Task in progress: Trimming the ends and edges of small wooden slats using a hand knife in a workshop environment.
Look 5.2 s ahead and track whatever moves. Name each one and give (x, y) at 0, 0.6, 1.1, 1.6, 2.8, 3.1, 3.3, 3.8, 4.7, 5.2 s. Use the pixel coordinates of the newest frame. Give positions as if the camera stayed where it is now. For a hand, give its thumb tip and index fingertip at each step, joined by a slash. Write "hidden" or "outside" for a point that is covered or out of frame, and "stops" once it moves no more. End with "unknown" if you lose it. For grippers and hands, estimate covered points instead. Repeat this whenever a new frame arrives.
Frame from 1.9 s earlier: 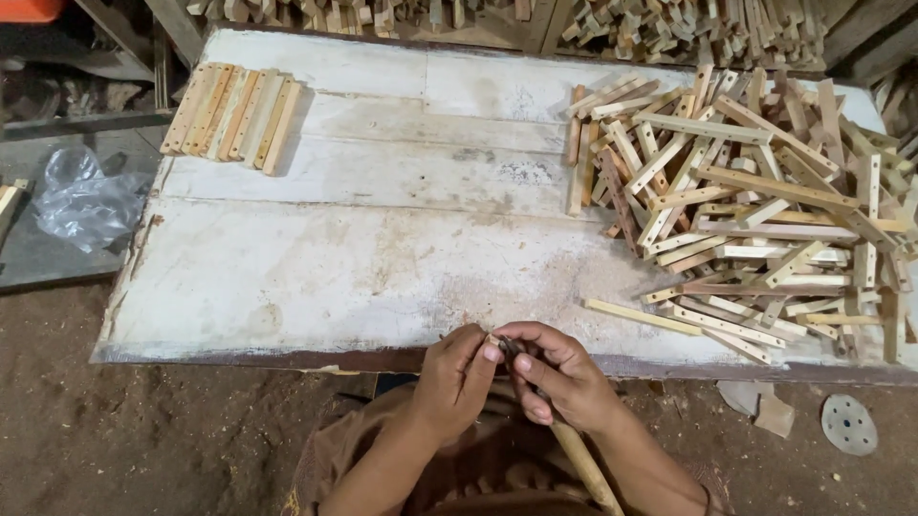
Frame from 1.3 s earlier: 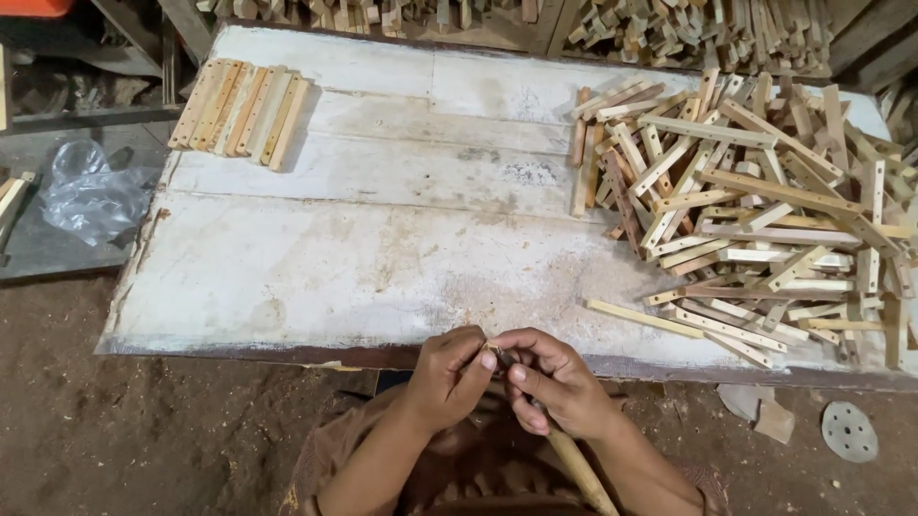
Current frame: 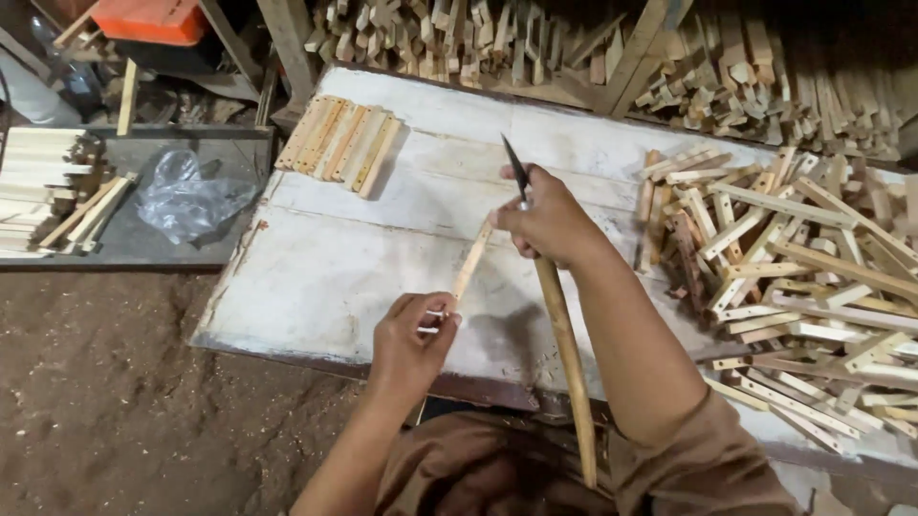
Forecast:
long wooden-handled knife: (558, 308) (441, 211) (477, 237) (703, 497) (642, 502) (642, 510) outside outside outside outside
pale drilled wooden slat: (470, 264) (382, 154) (379, 152) (406, 167) stops
yellowish wooden slat: (724, 390) (724, 390) (724, 390) (724, 386) (578, 424) (570, 407) (569, 405) (567, 409) (574, 448) (567, 416)
left hand: (456, 320)/(451, 303) (379, 195)/(363, 188) (374, 205)/(349, 185) (674, 370)/(662, 368) (573, 414)/(575, 397) (559, 405)/(561, 372) (552, 408)/(554, 371) (551, 411)/(552, 376) (577, 428)/(575, 426) (560, 417)/(559, 381)
right hand: (497, 220)/(505, 177) (407, 139)/(435, 115) (403, 119)/(440, 122) (702, 361)/(609, 389) (587, 399)/(564, 368) (583, 420)/(569, 377) (573, 423)/(560, 383) (573, 426)/(561, 387) (591, 420)/(576, 386) (579, 431)/(563, 397)

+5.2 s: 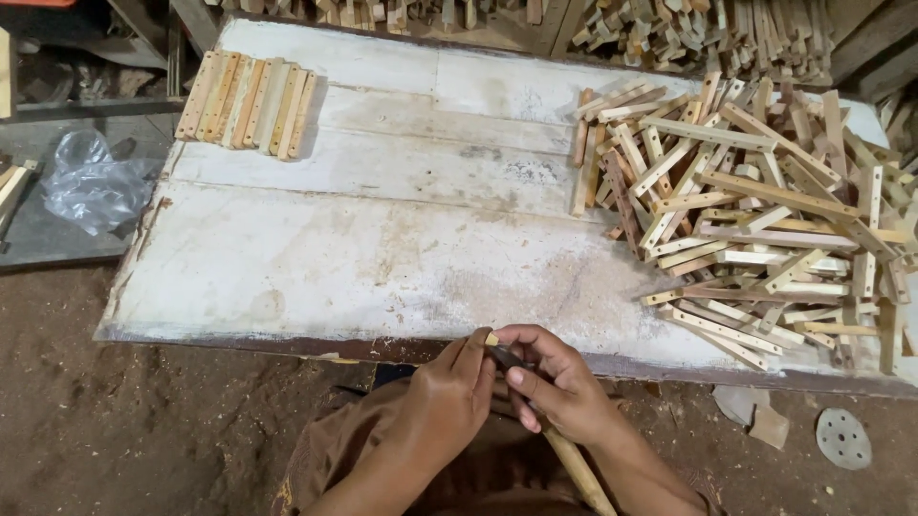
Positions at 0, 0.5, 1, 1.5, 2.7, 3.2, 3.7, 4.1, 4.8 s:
long wooden-handled knife: (568, 456) (581, 447) (569, 455) (578, 445) (571, 455) (576, 461) (586, 449) (567, 456) (567, 458)
left hand: (492, 362)/(489, 327) (493, 352)/(510, 327) (498, 356)/(492, 358) (501, 368)/(498, 369) (489, 351)/(494, 358) (492, 357)/(494, 359) (478, 350)/(507, 354) (493, 355)/(496, 370) (497, 359)/(501, 368)
right hand: (509, 373)/(494, 342) (539, 361)/(519, 318) (514, 376)/(498, 345) (522, 354)/(508, 329) (514, 375)/(491, 338) (523, 381)/(497, 340) (546, 365)/(527, 323) (512, 377)/(494, 343) (516, 381)/(499, 347)

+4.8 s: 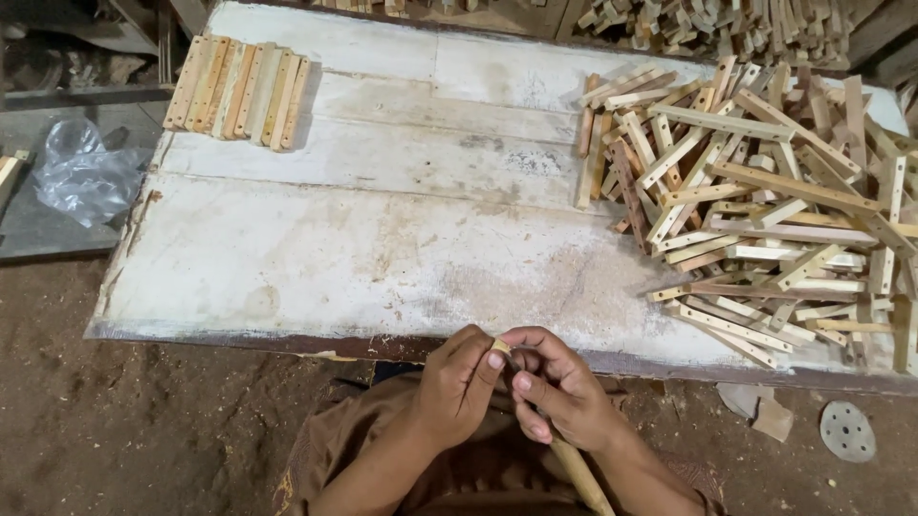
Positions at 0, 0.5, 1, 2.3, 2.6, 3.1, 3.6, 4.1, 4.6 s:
long wooden-handled knife: (569, 459) (574, 456) (598, 432) (581, 452) (580, 458) stops
yellowish wooden slat: (496, 355) (495, 356) (470, 366) (498, 352) (493, 360) (497, 359) (494, 349) stops
left hand: (498, 358)/(501, 366) (500, 356)/(502, 362) (462, 368)/(484, 393) (502, 356)/(508, 345) (501, 361)/(502, 343) (509, 365)/(505, 342) (501, 348)/(505, 348) (499, 349)/(494, 356) (499, 352)/(496, 357)
right hand: (517, 379)/(500, 344) (522, 377)/(502, 344) (564, 345)/(551, 309) (537, 361)/(523, 325) (526, 375)/(515, 334) (523, 374)/(512, 339) (533, 370)/(517, 324) (520, 374)/(504, 342) (520, 372)/(503, 343)

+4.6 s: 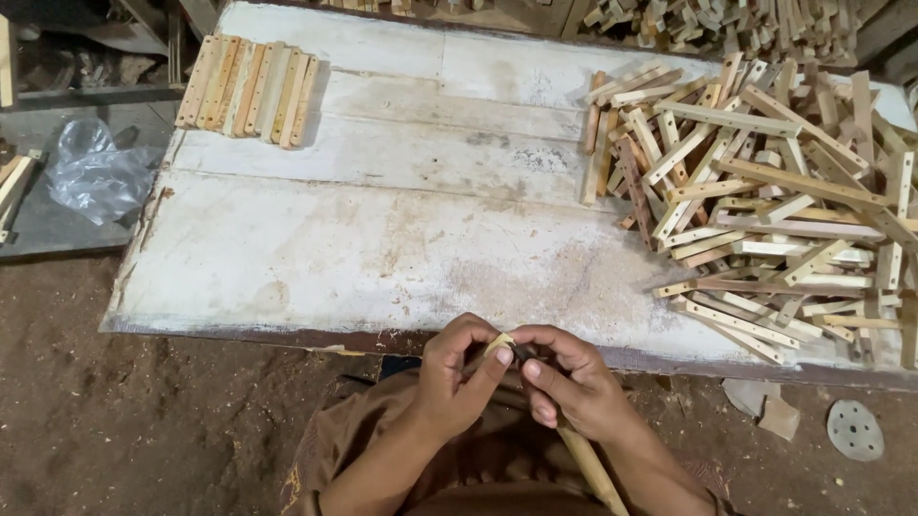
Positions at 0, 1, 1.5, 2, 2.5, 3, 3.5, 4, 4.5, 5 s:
long wooden-handled knife: (581, 450) (579, 459) (581, 455) (602, 435) (576, 455) (574, 457) (575, 457) (574, 456) (573, 460) (591, 442)
left hand: (506, 348)/(503, 353) (506, 358)/(500, 353) (505, 357)/(500, 352) (500, 359)/(509, 365) (495, 345)/(502, 354) (497, 348)/(497, 362) (494, 348)/(492, 362) (488, 346)/(489, 360) (486, 353)/(497, 362) (490, 356)/(515, 385)
right hand: (527, 368)/(509, 339) (525, 377)/(509, 346) (527, 372)/(508, 343) (556, 332)/(541, 300) (517, 371)/(501, 339) (517, 374)/(499, 344) (516, 372)/(498, 344) (515, 370)/(495, 340) (516, 378)/(493, 337) (538, 348)/(517, 317)

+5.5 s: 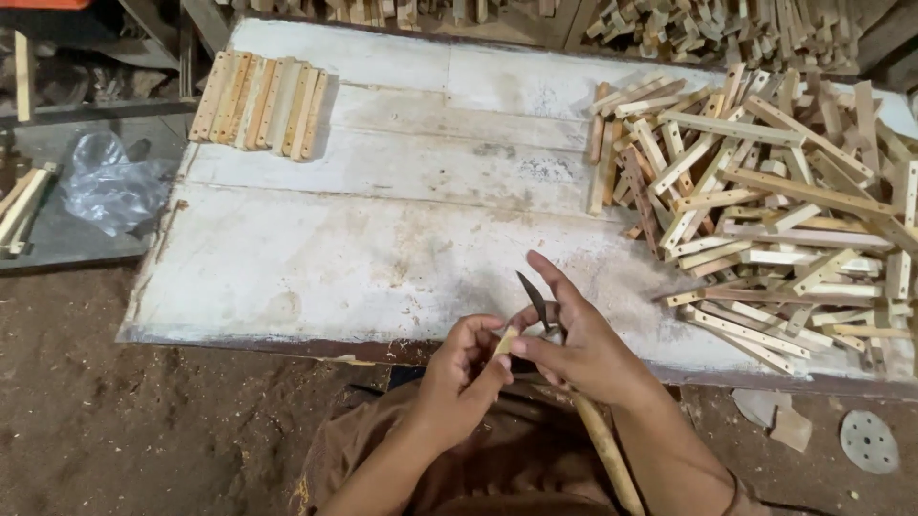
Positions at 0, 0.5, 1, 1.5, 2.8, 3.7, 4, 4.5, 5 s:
long wooden-handled knife: (588, 413) (443, 208) (383, 170) (532, 304) (659, 401) (599, 446) (599, 453) (603, 462) (610, 452)
yellowish wooden slat: (503, 348) (356, 166) (319, 113) (324, 122) stops
orange-brown wooden slat: (598, 123) (598, 123) (598, 123) (598, 123) (594, 182) (518, 329) (517, 336) (516, 344) (525, 351)
left hand: (507, 357)/(506, 329) (354, 210)/(347, 204) (325, 153)/(305, 151) (440, 193)/(431, 176) (591, 205)/(576, 197) (510, 336)/(514, 312) (507, 340)/(513, 318) (513, 352)/(513, 326) (526, 359)/(525, 334)
right hand: (514, 342)/(529, 256) (372, 119)/(403, 67) (325, 93)/(363, 41) (446, 175)/(447, 147) (651, 306)/(627, 273) (538, 355)/(522, 318) (537, 365)/(522, 327) (541, 374)/(524, 331) (559, 360)/(542, 322)

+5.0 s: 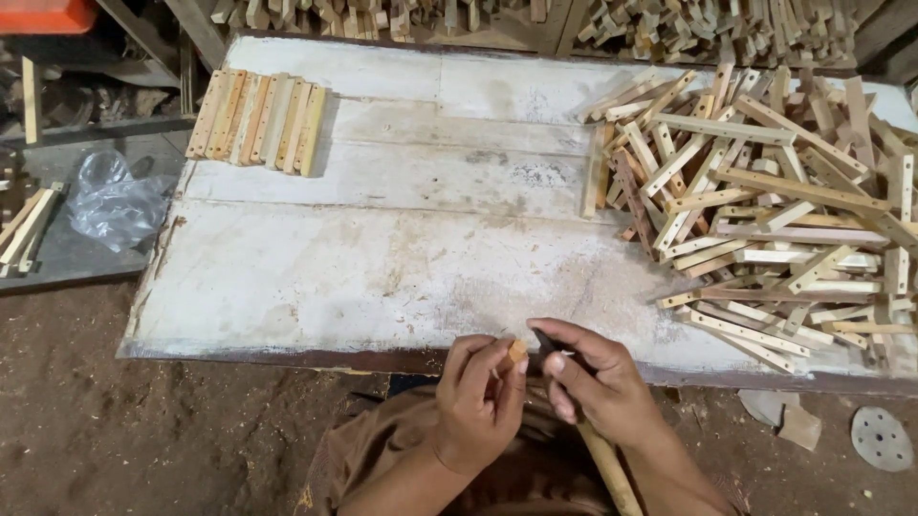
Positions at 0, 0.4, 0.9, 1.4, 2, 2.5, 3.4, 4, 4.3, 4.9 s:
long wooden-handled knife: (602, 454) (591, 464) (592, 464) (596, 456) (583, 468) (585, 467) (593, 457) (583, 462) stops
left hand: (516, 363)/(513, 338) (502, 357)/(503, 331) (501, 353)/(505, 331) (514, 376)/(511, 352) (501, 361)/(497, 366) (500, 360)/(494, 369) (494, 349)/(518, 355) (503, 357)/(509, 366) (502, 355)/(502, 370) (488, 354)/(500, 352)
right hand: (550, 364)/(532, 326) (533, 378)/(511, 342) (536, 379)/(512, 338) (538, 359)/(518, 331) (522, 389)/(502, 354) (525, 388)/(502, 354) (541, 369)/(514, 333) (522, 379)/(502, 349) stops

